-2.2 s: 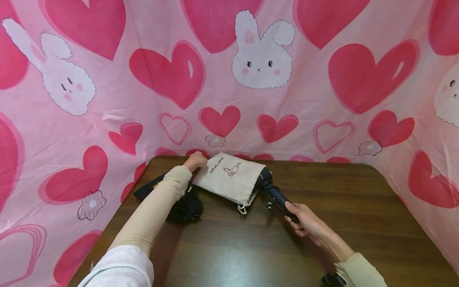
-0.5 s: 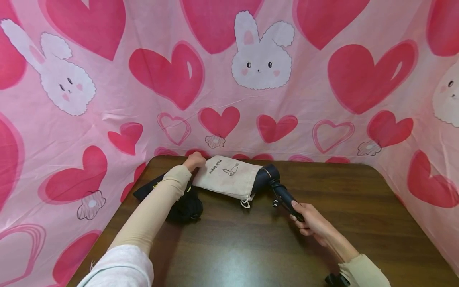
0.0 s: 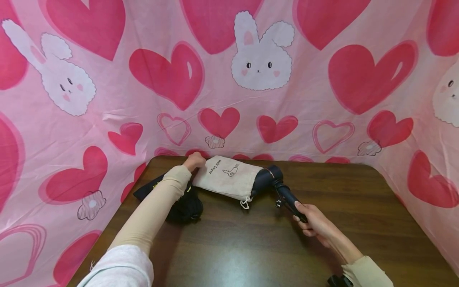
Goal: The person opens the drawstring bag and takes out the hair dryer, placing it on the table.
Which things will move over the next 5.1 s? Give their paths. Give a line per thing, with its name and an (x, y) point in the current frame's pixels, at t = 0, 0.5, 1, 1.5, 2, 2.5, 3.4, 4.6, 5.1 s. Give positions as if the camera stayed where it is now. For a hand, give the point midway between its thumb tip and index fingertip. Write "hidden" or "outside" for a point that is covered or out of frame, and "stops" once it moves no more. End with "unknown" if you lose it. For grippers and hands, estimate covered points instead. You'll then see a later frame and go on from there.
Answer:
dark blue hair dryer: (279, 185) (282, 185) (285, 185) (289, 185) (294, 184) (300, 183) (305, 180) (315, 178) (322, 178)
beige drawstring bag: (227, 177) (227, 178) (227, 179) (227, 180) (229, 180) (228, 182) (230, 181) (242, 184) (249, 185)
right hand: (295, 209) (299, 210) (302, 210) (306, 211) (311, 210) (317, 208) (321, 203) (329, 201) (336, 202)

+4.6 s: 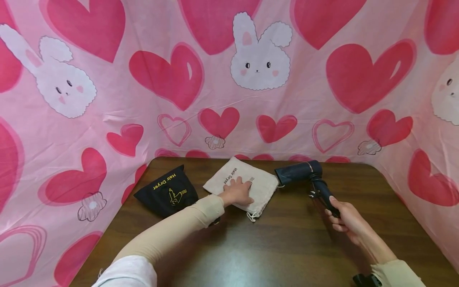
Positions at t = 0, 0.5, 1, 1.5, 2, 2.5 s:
dark blue hair dryer: (316, 179) (322, 179) (329, 179) (335, 179) (342, 180) (347, 179)
beige drawstring bag: (242, 185) (249, 186) (255, 187) (262, 189) (267, 191) (270, 192)
left hand: (252, 194) (258, 197) (264, 199) (270, 200) (274, 203) (278, 204)
right hand: (330, 203) (337, 204) (343, 204) (349, 204) (354, 204) (359, 201)

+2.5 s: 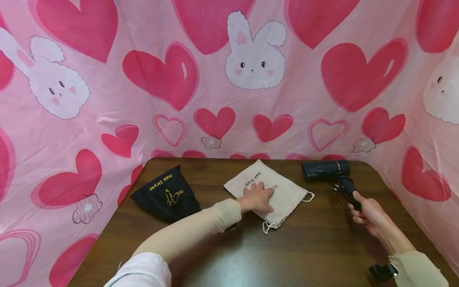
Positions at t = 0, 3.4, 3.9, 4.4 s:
beige drawstring bag: (267, 191) (275, 194) (281, 196) (284, 197)
left hand: (274, 203) (276, 207) (282, 210) (285, 210)

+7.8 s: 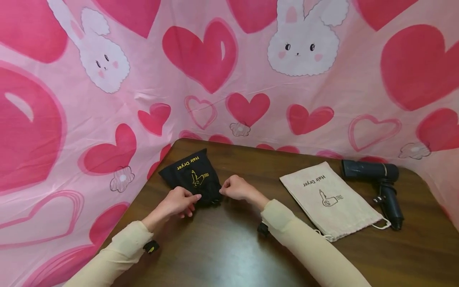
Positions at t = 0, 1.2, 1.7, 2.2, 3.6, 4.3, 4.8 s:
black drawstring bag: (193, 178) (193, 178) (199, 177) (203, 176) (209, 175) stops
left hand: (197, 203) (207, 202) (211, 203) (214, 202) (219, 204) stops
right hand: (220, 194) (225, 197) (228, 198) (230, 198) (237, 198) stops

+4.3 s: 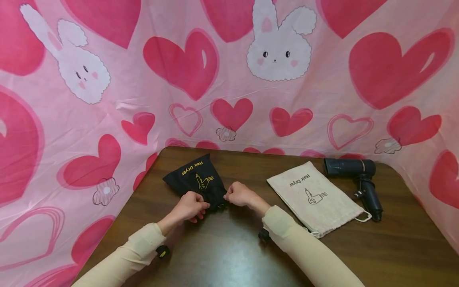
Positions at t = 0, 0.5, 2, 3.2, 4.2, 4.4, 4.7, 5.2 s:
left hand: (207, 210) (205, 212) (187, 208) (205, 212) (205, 212) stops
right hand: (227, 203) (228, 203) (225, 195) (230, 190) (231, 198) stops

